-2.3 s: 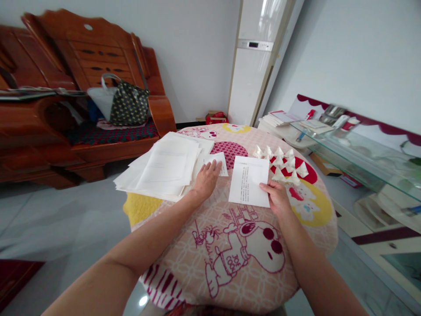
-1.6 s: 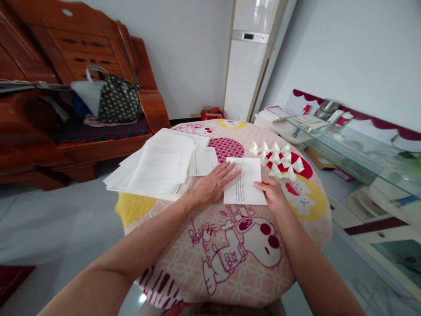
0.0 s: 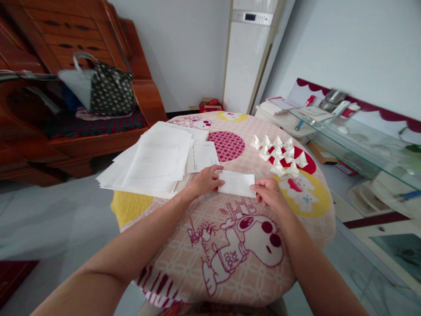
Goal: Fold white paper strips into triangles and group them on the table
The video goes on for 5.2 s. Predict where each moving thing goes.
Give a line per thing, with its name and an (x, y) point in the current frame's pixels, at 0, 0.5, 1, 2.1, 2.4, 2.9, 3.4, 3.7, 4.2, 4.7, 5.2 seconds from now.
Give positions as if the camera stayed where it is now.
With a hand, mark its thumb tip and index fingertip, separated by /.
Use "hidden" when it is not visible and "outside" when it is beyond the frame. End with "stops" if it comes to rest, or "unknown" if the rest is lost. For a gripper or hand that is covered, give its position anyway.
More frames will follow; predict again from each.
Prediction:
left hand: (222, 184)/(225, 171) (218, 186)/(222, 169) (218, 186)/(217, 167) (218, 186)/(218, 168) (218, 185)/(229, 175) (232, 192)/(240, 187) (232, 195)/(237, 191) (232, 195)/(240, 190) (231, 195)/(241, 188) (232, 195)/(241, 187) (226, 199)/(239, 188)
right hand: (251, 188)/(254, 193) (250, 188)/(254, 196) (250, 186)/(251, 191) (250, 186)/(252, 191) (250, 186)/(252, 190) (252, 187)/(254, 190) (239, 192)/(236, 195) (239, 198)/(237, 199) (244, 200)/(243, 201) (253, 193)/(254, 195) (244, 195)/(244, 197)

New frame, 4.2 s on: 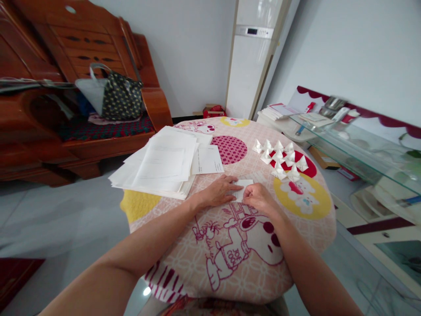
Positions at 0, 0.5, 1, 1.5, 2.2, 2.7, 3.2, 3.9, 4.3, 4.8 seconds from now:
white printed paper sheet for folding: (239, 190) (240, 190) (239, 191) (237, 191) (237, 191) (238, 190) (238, 193) (235, 187) (235, 182) (238, 184)
left hand: (234, 197)/(243, 190) (234, 197)/(243, 189) (229, 200)/(241, 190) (220, 202)/(238, 192) (221, 198)/(239, 187) (230, 188)/(237, 181) (232, 188)/(236, 181) (226, 182)/(232, 175) (226, 179)/(229, 170) (227, 195)/(237, 190)
right hand: (246, 201)/(245, 202) (255, 195)/(256, 197) (246, 197)/(246, 198) (246, 197)/(246, 198) (247, 197)/(247, 197) (253, 192)/(252, 194) (252, 192)/(251, 193) (252, 190)/(251, 190) (249, 192)/(239, 189) (247, 192)/(242, 193)

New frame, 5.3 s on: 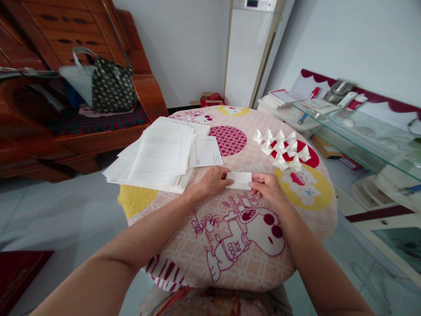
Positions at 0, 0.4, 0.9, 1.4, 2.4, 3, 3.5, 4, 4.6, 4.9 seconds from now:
left hand: (231, 182)/(229, 183) (229, 179)/(230, 168) (229, 179)/(228, 167) (230, 178)/(228, 166) (230, 179)/(242, 181) (239, 186)/(245, 180) (241, 186)/(246, 179) (226, 185)/(243, 181) (234, 184)/(241, 169) (235, 188)/(244, 167)
right hand: (248, 184)/(247, 182) (248, 182)/(248, 172) (248, 182)/(247, 179) stops

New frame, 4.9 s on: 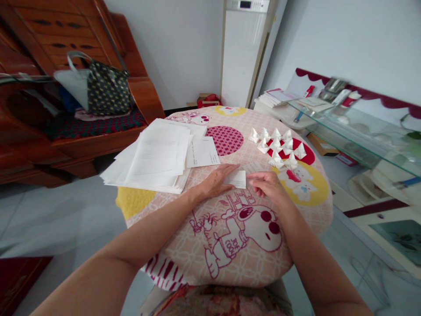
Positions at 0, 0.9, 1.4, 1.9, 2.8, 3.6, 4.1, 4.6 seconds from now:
left hand: (232, 187)/(240, 166) (230, 183)/(235, 189) (228, 190)/(236, 194) (229, 191)/(233, 194) (233, 185)/(232, 188) (231, 182)/(230, 183) stops
right hand: (252, 183)/(245, 178) (253, 174)/(250, 175) (244, 187)/(242, 191) (244, 194)/(241, 196) (244, 197)/(244, 198) (245, 197)/(244, 198) (245, 197)/(244, 198) (244, 189)/(235, 187)

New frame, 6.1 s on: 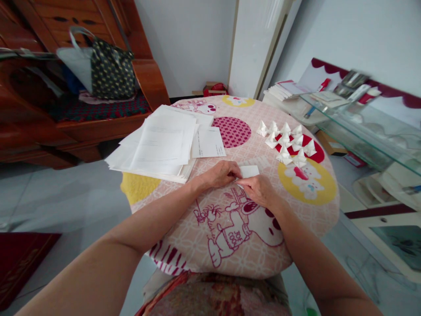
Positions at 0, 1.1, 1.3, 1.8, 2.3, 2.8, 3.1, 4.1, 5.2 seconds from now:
left hand: (233, 178)/(241, 183) (235, 180)/(242, 185) (236, 185)/(243, 191) (235, 188)/(242, 195) (233, 189)/(242, 196) (232, 189)/(243, 195) (232, 189)/(242, 194) (232, 187)/(245, 185) (234, 187)/(244, 186)
right hand: (242, 185)/(235, 188) (255, 188)/(249, 177) (258, 186)/(250, 181) (253, 178)/(252, 184) (244, 175)/(245, 178) (247, 173)/(246, 178) (246, 174)/(246, 178) (245, 173)/(244, 177) (245, 186)/(247, 185)

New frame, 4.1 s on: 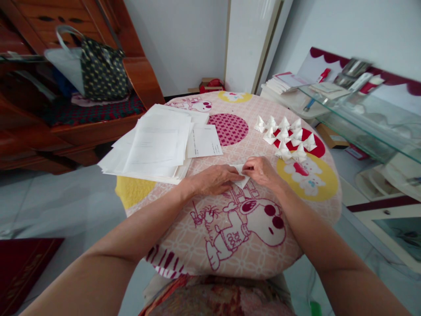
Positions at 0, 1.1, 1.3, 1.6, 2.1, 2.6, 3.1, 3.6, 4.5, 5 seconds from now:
left hand: (231, 186)/(244, 183) (232, 186)/(243, 185) (232, 186)/(242, 185) (232, 186)/(240, 185) (236, 187)/(239, 185) (236, 187)/(240, 185) (235, 187)/(240, 187) (234, 186)/(236, 187) (231, 174)/(232, 178) (227, 177)/(232, 179)
right hand: (243, 171)/(243, 175) (244, 185)/(246, 184) (245, 183)/(245, 182) (253, 174)/(251, 175) (247, 167)/(242, 165) (246, 167)/(241, 167) (248, 167)/(245, 172) (249, 171)/(247, 178) (251, 174)/(247, 181) (252, 175)/(249, 182)

